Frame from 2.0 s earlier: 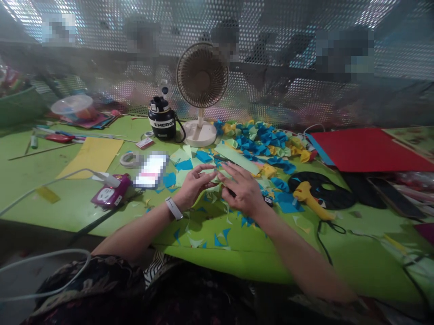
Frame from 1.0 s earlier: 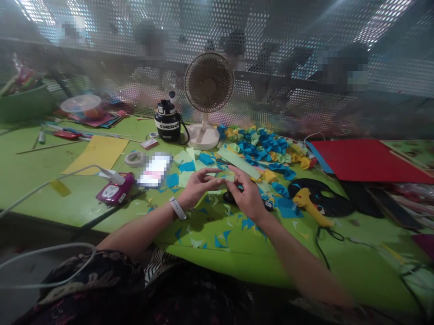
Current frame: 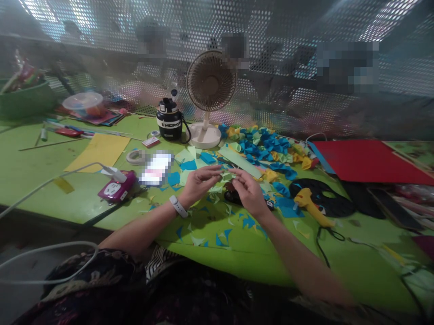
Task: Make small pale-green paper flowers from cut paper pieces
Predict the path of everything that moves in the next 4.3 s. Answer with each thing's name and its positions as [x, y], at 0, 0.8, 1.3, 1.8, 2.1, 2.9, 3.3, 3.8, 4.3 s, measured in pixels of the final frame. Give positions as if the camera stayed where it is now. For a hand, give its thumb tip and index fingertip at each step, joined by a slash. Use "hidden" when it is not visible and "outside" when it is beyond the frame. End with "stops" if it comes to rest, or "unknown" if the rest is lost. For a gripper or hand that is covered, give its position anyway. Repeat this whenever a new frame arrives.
left hand: [223, 178]/[225, 175] [218, 171]/[221, 166] [218, 171]/[221, 166] [219, 173]/[220, 168] [223, 180]/[225, 173] [222, 178]/[223, 173] [222, 178]/[223, 173] [220, 180]/[224, 173] [217, 182]/[224, 175]

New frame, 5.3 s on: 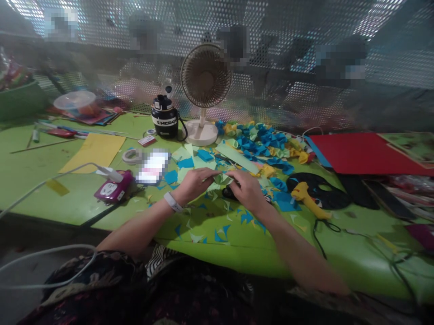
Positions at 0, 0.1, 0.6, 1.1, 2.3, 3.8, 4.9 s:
left hand: [213, 178]/[223, 174] [213, 178]/[223, 174] [213, 179]/[223, 175] [215, 181]/[219, 178] [226, 197]/[224, 166] [223, 178]/[222, 168] [224, 178]/[221, 171]
right hand: [230, 179]/[222, 175] [229, 180]/[221, 174] [229, 180]/[221, 177] [229, 181]/[222, 179] [215, 194]/[217, 165] [230, 178]/[225, 171] [231, 177]/[231, 171]

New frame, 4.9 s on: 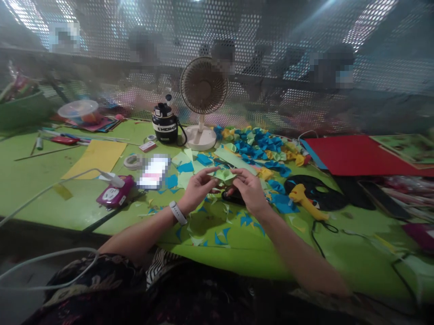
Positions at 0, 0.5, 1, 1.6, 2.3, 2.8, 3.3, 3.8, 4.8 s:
pale-green paper flower: [224, 176] [221, 177] [232, 165] [228, 172] [226, 171] [221, 170] [199, 214] stops
left hand: [222, 181]/[220, 174] [218, 181]/[214, 186] [219, 176]/[215, 180] [203, 168]/[198, 167] [197, 167]/[194, 171] [191, 159]/[191, 163] [182, 149]/[181, 153] [198, 160]/[195, 165] [222, 155]/[224, 160]
right hand: [230, 180]/[229, 175] [227, 181]/[228, 183] [240, 170]/[238, 173] [236, 173]/[236, 177] [233, 173]/[232, 174] [226, 176]/[223, 176] [207, 211]/[204, 211] [252, 174]/[250, 171] [241, 180]/[238, 179]

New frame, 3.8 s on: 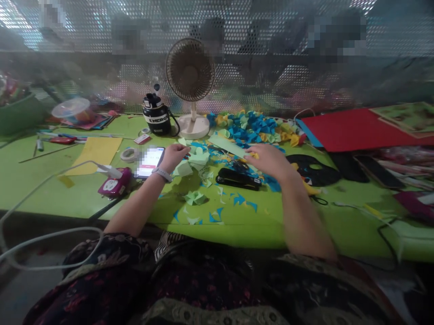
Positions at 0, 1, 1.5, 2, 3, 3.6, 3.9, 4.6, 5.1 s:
black stapler: [239, 180] [239, 180] [239, 180] [239, 180] [239, 180] [231, 177] [245, 170] [228, 172] [228, 176]
left hand: [191, 148]/[189, 153] [214, 141]/[215, 146] [280, 132]/[278, 139] [232, 124]/[228, 125] [192, 169]/[192, 175] [180, 156]/[181, 159] stops
right hand: [244, 157]/[243, 154] [234, 164]/[233, 163] [242, 165]/[231, 158] [244, 156]/[242, 155] [225, 156]/[226, 156] [231, 183]/[229, 172] [241, 167]/[243, 160] [223, 173]/[226, 167] [248, 155]/[245, 153]

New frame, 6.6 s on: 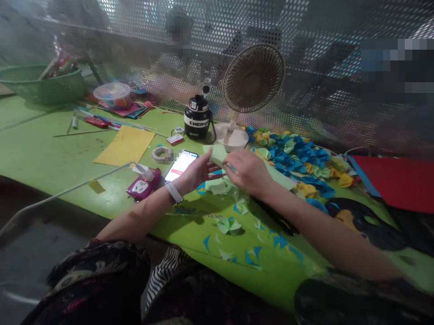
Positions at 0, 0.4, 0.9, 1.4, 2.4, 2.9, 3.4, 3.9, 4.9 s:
pale-green paper square: [218, 156] [234, 187] [238, 193] [241, 192] [240, 193] [238, 198] [238, 198] [231, 201] [220, 168]
left hand: [215, 148]/[218, 161] [233, 184]/[234, 184] [239, 194]/[240, 194] [241, 199]/[242, 200] [242, 201]/[247, 200] [245, 209]/[241, 208] [245, 208]/[240, 208] [248, 216]/[243, 215] [231, 177]/[226, 179]
right hand: [224, 164]/[222, 165] [248, 195]/[234, 188] [245, 206]/[234, 204] [243, 200]/[244, 195] [248, 196]/[252, 196] [250, 196]/[251, 200] [242, 201]/[247, 205] [243, 203]/[241, 208] [236, 221]/[229, 209]

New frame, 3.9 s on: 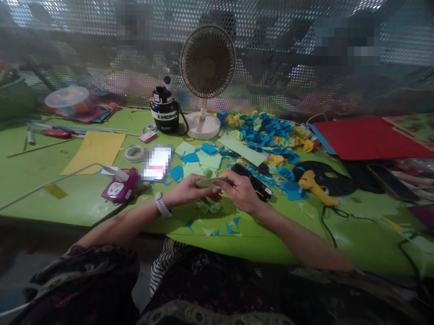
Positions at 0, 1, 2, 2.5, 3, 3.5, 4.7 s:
pale-green paper square: [207, 183] [192, 156] [197, 162] [199, 163] [207, 166] [218, 169] [214, 165]
black-handled scissors: hidden hidden [258, 166] [262, 165] [261, 154] [234, 179] [241, 170]
left hand: [220, 191]/[219, 193] [202, 161]/[200, 165] [208, 168]/[206, 176] [209, 170]/[206, 178] [212, 174]/[212, 174] [228, 178]/[228, 177] [224, 172]/[224, 176]
right hand: [213, 181]/[215, 187] [217, 200]/[209, 192] [278, 160]/[276, 161] [264, 169]/[264, 167] [276, 154]/[274, 156] [244, 169]/[246, 168] [240, 182]/[246, 178]

